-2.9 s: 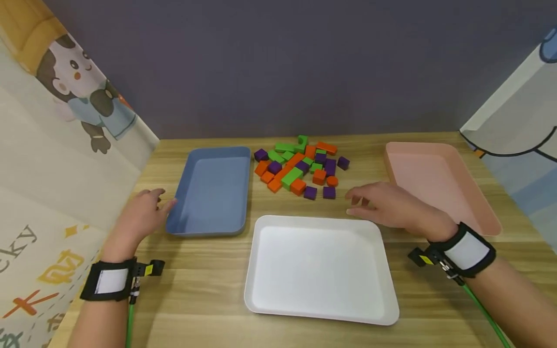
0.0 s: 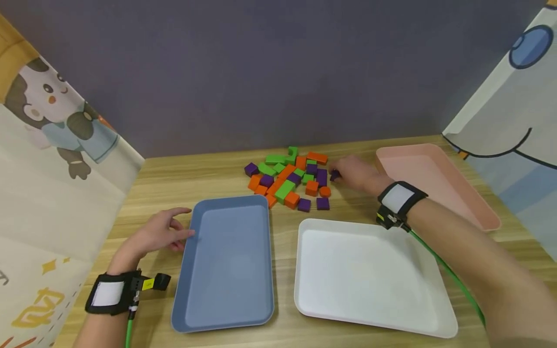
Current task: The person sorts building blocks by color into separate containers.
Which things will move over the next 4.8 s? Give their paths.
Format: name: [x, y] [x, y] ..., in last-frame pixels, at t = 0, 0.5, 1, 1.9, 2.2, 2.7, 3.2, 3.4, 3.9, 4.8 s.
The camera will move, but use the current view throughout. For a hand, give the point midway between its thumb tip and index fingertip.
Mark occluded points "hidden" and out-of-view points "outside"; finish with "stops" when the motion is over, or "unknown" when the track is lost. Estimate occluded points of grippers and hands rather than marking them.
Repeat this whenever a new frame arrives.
small purple block: [334, 175] [290, 212] [251, 293] [253, 303] [255, 301] stops
long purple block: [322, 178] [322, 178] [322, 178] [322, 178] [322, 178] [322, 178] [322, 178] [322, 178] [321, 177] [278, 205]
right hand: [334, 179] [291, 218] [253, 293] [252, 303] [249, 301] [282, 197] [319, 166] [323, 171] [320, 179] [274, 207]

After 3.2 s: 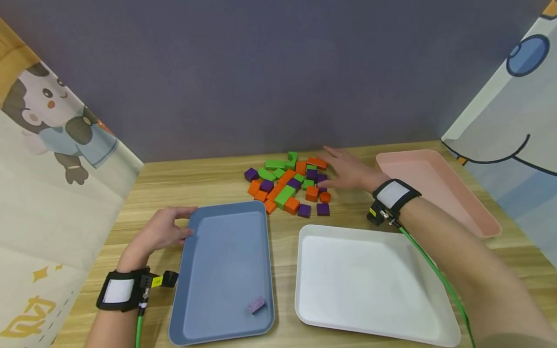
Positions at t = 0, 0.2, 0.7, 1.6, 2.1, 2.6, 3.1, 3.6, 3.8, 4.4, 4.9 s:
long purple block: [322, 181] [322, 181] [322, 182] [278, 210] [236, 280] [232, 308] stops
right hand: [320, 171] [323, 175] [320, 183] [274, 213] [235, 285] [231, 313] [227, 317] [278, 243] [305, 219] [320, 217] [320, 222]

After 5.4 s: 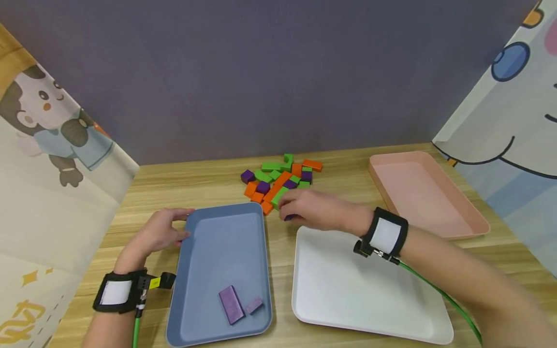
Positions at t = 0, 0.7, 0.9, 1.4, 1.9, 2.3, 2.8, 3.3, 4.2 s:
flat square purple block: [289, 217] [251, 282] [250, 287] [251, 289] [253, 284] stops
purple cube block: [306, 177] [306, 177] [306, 177] [306, 177] [306, 177] [306, 177] [306, 178] [311, 182] [251, 238]
right hand: [287, 226] [250, 286] [251, 291] [251, 295] [257, 234] [286, 184] [302, 182] [313, 185] [250, 240]

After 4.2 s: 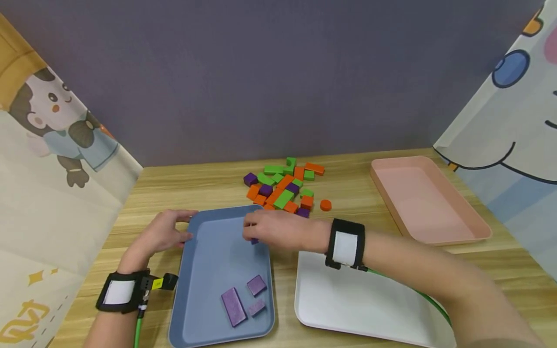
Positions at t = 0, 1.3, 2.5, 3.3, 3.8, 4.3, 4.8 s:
purple cube block: [255, 240] [246, 274] stops
flat square purple block: [303, 214] [303, 214] [302, 215] [287, 220] [238, 271] [221, 284] [223, 283]
right hand: [253, 242] [245, 271] [303, 221] [284, 228] [236, 270] [217, 287] [220, 294]

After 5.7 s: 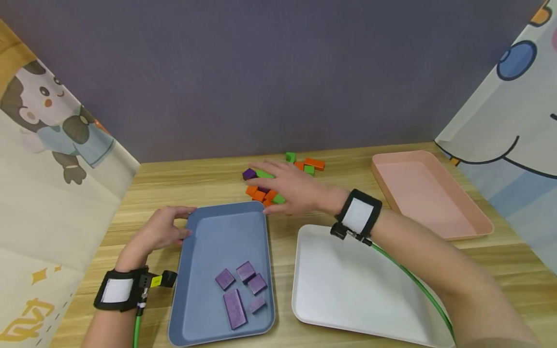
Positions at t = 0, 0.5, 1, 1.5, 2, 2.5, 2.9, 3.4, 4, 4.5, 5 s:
purple cube block: [292, 184] [292, 184] [295, 186] [299, 189] [277, 193] [252, 237] [252, 249] [253, 255] stops
right hand: [256, 201] [289, 184] [294, 192] [298, 192] [278, 200] [252, 241] [252, 255] [253, 259] [253, 254] [257, 225] [258, 185]

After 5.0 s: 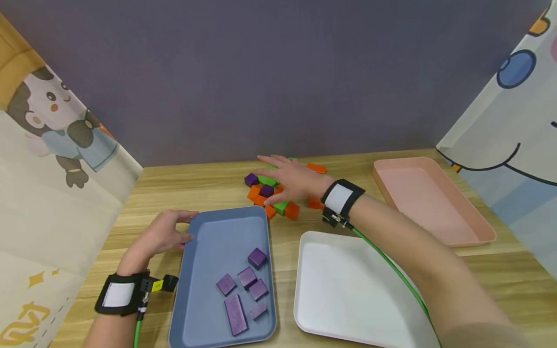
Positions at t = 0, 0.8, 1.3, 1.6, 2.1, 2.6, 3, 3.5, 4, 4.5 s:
purple cube block: [266, 191] [266, 192] [259, 191] [241, 204] [222, 242] [227, 260] stops
right hand: [260, 189] [265, 196] [258, 193] [241, 209] [221, 247] [225, 264] [228, 267] [227, 265] [234, 246] [233, 203]

